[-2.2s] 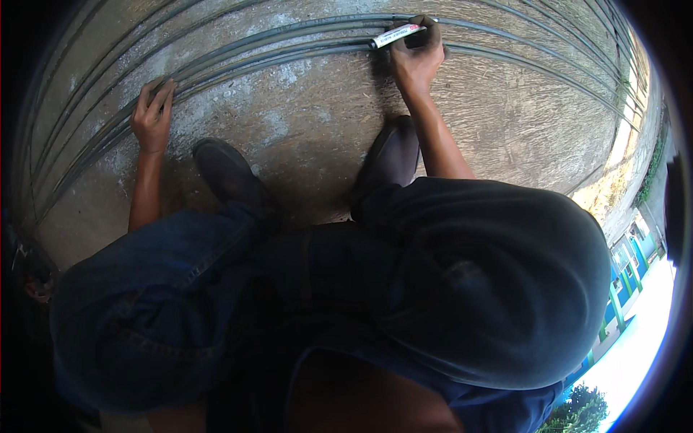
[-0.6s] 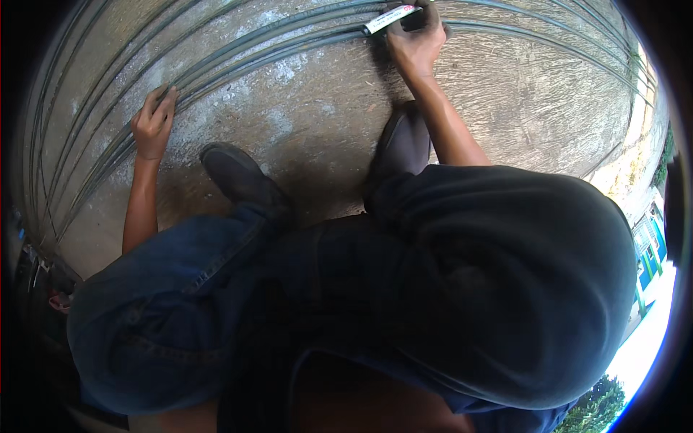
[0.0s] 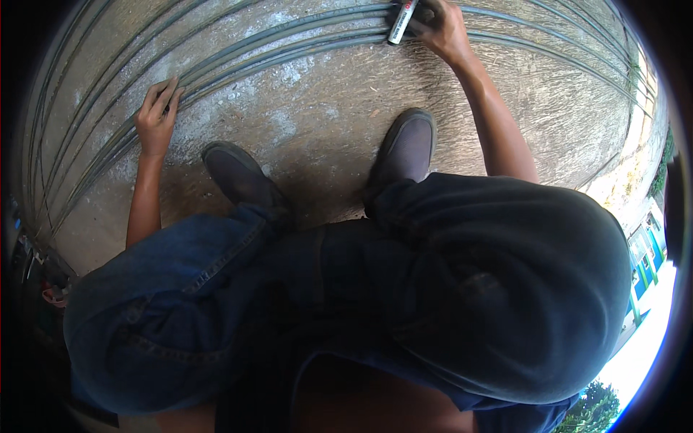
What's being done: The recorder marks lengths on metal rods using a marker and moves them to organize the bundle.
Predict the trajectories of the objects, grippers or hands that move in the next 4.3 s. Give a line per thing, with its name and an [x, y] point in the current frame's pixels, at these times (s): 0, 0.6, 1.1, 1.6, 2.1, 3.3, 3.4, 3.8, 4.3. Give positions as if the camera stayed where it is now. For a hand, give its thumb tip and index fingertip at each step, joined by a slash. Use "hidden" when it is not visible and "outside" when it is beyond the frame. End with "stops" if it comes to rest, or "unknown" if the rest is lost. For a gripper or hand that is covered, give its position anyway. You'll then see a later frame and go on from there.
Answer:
white marker pen: [403, 21] [402, 17] [423, 22] outside hidden hidden [27, 273] [45, 248] [62, 200]
bundle of long metal rods: [292, 38] [282, 38] [286, 50] [220, 80] stops
left hand: [177, 92]/[178, 76] [173, 93]/[169, 78] [195, 88]/[187, 75] [178, 91]/[167, 74] [108, 307]/[109, 297] [51, 310]/[53, 305] [50, 300]/[52, 296] [59, 266]/[61, 260] [70, 197]/[67, 199]
right hand: [402, 23]/outside [402, 14]/outside [413, 22]/[413, 3] outside unknown

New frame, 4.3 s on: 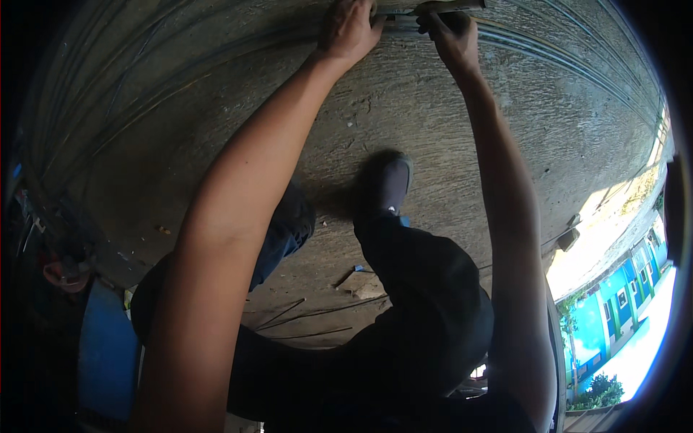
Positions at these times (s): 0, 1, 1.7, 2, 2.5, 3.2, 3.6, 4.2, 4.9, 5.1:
white marker pen: [453, 5] outside [431, 0] hidden hidden hidden [491, 27] [532, 46] [515, 41] [512, 40]
bundle of long metal rods: [509, 41] [398, 19] [401, 19] [401, 17] [399, 21] [399, 20] [424, 24] [456, 25] stops
left hand: [379, 15]/[367, 12] [391, 12]/[373, 9] [379, 10]/[369, 8] [379, 12]/[368, 7] [379, 13]/[368, 6] [373, 12]/[364, 8] [391, 14]/[367, 7] [396, 18]/[382, 20] [393, 10]/[376, 6] [390, 9]/[371, 2]
right hand: [425, 5]/[423, 15] [410, 3]/[415, 1] [409, 2]/[414, 3] [410, 0]/outside [410, 1]/[414, 3] [406, 3]/[413, 9] [470, 9]/[471, 2] [527, 41]/[538, 30] [514, 38]/[518, 25] [506, 40]/[515, 25]

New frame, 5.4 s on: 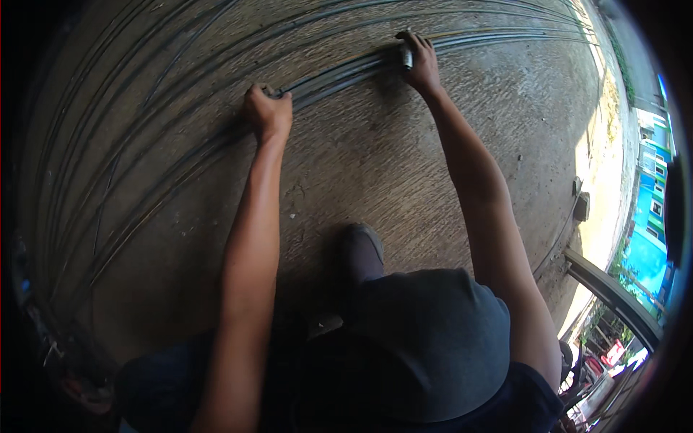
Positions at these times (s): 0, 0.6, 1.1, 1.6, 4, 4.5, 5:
white marker pen: [407, 53] [376, 54] [182, 199] [441, 46] [424, 43] [408, 48] [364, 62]
bundle of long metal rods: [341, 77] [316, 88] [249, 122] [317, 84] [244, 124] [276, 105] [290, 96]
left hand: [289, 93]/[271, 96] [261, 89]/[249, 101] [125, 222]/[126, 227] [209, 145]/[201, 152] [169, 191]/[156, 187] [191, 159]/[178, 163] [243, 123]/[235, 122]
right hand: [396, 59]/[396, 36] [355, 55]/[351, 40] [186, 192]/[161, 189] [432, 42]/[441, 32] [410, 47]/[418, 35] [378, 52]/[403, 39] [353, 64]/[360, 50]

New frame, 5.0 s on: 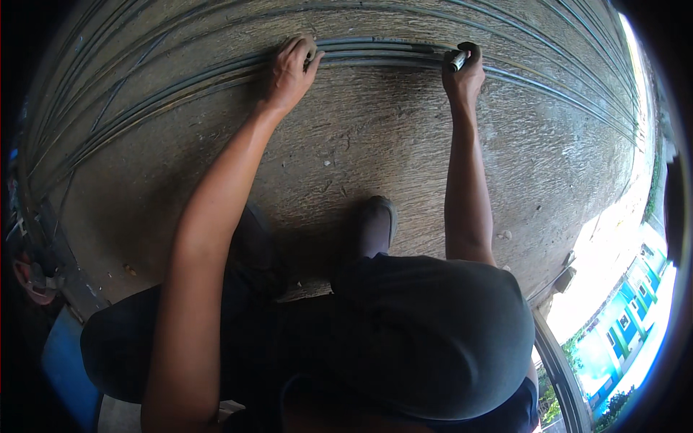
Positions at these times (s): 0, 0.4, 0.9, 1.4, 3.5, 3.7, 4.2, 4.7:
white marker pen: [459, 60] [437, 63] [398, 67] [390, 67] [389, 63] stops
bundle of long metal rods: [379, 52] [372, 54] [360, 52] [369, 56] [368, 53] [365, 50] stops
left hand: [321, 54]/[314, 49] [321, 55]/[311, 56] [326, 51]/[318, 51] [362, 37]/[352, 38] [355, 35]/[343, 36] [354, 36]/[341, 36] [361, 36]/[341, 22] [362, 37]/[336, 18]
right hand: [449, 56]/[460, 47] [428, 58]/[436, 47] [389, 63]/[396, 45] [381, 56]/[386, 45] [377, 49]/[380, 41] [374, 48]/[382, 39] [380, 49]/[390, 39] [381, 47]/[387, 38]

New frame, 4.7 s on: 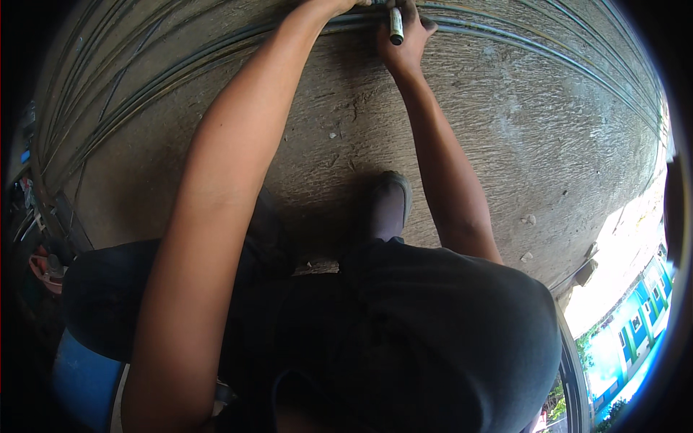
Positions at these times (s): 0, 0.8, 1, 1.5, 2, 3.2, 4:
white marker pen: [395, 24] [394, 24] [393, 23] [393, 24] [377, 48] [435, 215] [28, 202]
bundle of long metal rods: [366, 18] [364, 19] [362, 17] [360, 16] [362, 20] [309, 49] [309, 49]
left hand: [365, 2]/outside [366, 2]/outside [363, 1]/outside [360, 2]/outside [336, 3]/outside [116, 310]/[128, 314] [59, 297]/[64, 298]
right hand: [386, 11]/[392, 2] [382, 10]/[387, 4] [379, 12]/[383, 3] [378, 14]/[389, 3] [363, 27]/[367, 8] [362, 210]/[378, 194] [31, 210]/[36, 209]

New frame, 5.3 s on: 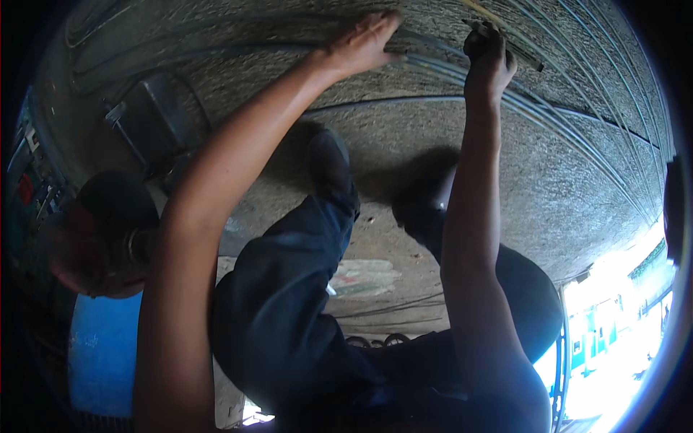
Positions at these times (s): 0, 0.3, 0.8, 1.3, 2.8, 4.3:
white marker pen: [513, 49] [495, 33] [479, 38] [455, 17] stops
bundle of long metal rods: [520, 105] [432, 60] [424, 53] [414, 51] stops
left hand: [398, 58]/[389, 18] [404, 62]/[400, 22] [398, 42]/[403, 22] [401, 36]/[402, 23] [395, 35]/[410, 17] [394, 35]/[402, 18]
right hand: [490, 27]/[476, 28] [473, 14]/[460, 14] [456, 22]/[445, 23] [428, 20]/[426, 20] stops

